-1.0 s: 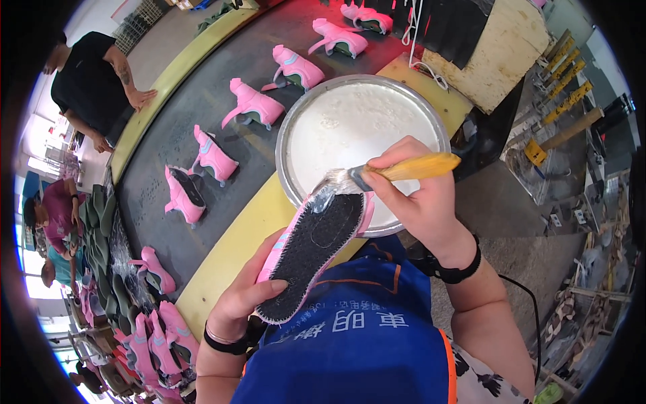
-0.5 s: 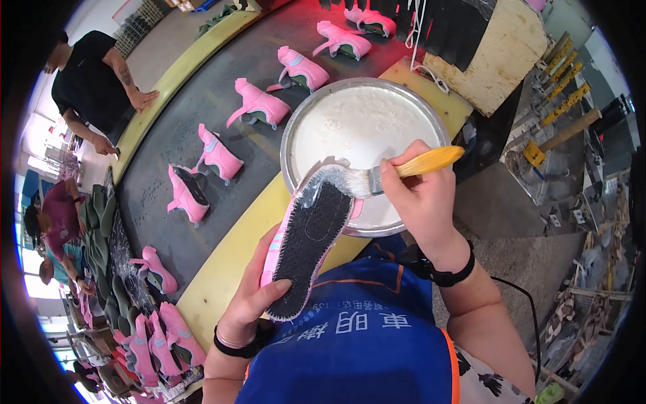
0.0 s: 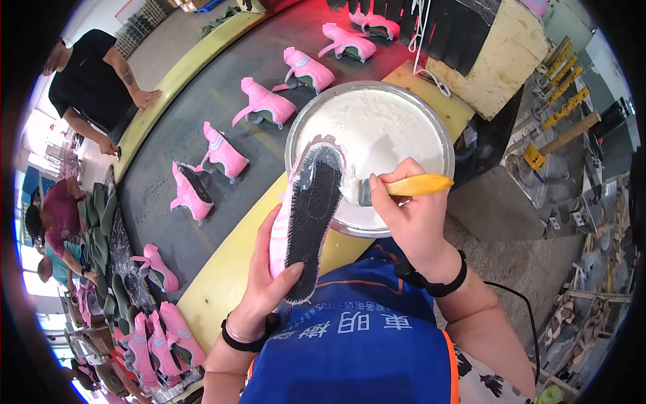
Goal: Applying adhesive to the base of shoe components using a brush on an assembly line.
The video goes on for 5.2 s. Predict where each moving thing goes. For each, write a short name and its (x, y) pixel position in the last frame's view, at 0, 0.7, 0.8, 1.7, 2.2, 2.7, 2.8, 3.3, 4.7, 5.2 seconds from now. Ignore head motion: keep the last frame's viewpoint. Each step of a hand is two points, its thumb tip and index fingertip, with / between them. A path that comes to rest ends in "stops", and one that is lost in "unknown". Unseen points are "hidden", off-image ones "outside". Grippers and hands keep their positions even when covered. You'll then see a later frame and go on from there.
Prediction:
yellow-handled brush: (394, 188) (374, 216) (374, 217) (394, 200) (369, 212) (363, 218) (375, 207) (434, 170) (468, 171) (457, 171)
pink shoe upper with black base: (306, 220) (303, 218) (303, 218) (302, 257) (303, 268) (302, 274) (299, 275) (236, 236) (174, 224) (178, 217)
left hand: (301, 267)/(284, 208) (302, 264)/(282, 206) (301, 264)/(281, 205) (258, 292)/(286, 246) (263, 304)/(293, 258) (260, 314)/(290, 264) (258, 315)/(288, 264) (209, 279)/(224, 248) (163, 226)/(144, 226) (176, 210)/(159, 199)
right hand: (372, 182)/(384, 188) (346, 211)/(364, 211) (346, 213)/(364, 213) (361, 203)/(363, 191) (354, 225)/(354, 215) (347, 232)/(344, 221) (352, 221)/(351, 211) (420, 168)/(422, 161) (462, 158)/(461, 157) (441, 158)/(443, 167)

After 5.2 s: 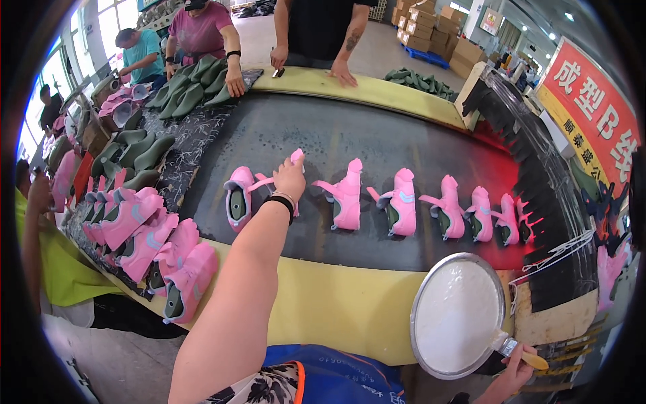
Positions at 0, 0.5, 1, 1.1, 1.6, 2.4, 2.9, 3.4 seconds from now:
yellow-handled brush: (521, 353) (516, 355) (509, 369) (509, 372) (505, 366) (484, 353) (467, 342) (484, 343)
pink shoe upper with black base: (239, 198) (239, 198) (239, 198) (239, 198) (245, 197) (279, 284) (318, 294) (408, 350)
left hand: (302, 180)/(300, 155) (306, 219)/(316, 204) (284, 243)/(305, 234) (278, 246)/(293, 235) (260, 208)/(220, 187) (256, 298)/(232, 271) (294, 311)/(304, 285) (378, 358)/(392, 325)
right hand: (522, 344)/(516, 348) (517, 349)/(515, 349) (511, 364)/(510, 362) (512, 366)/(511, 365) (505, 360)/(504, 361) (481, 348)/(485, 345) (460, 338)/(467, 337) (478, 338)/(484, 336)

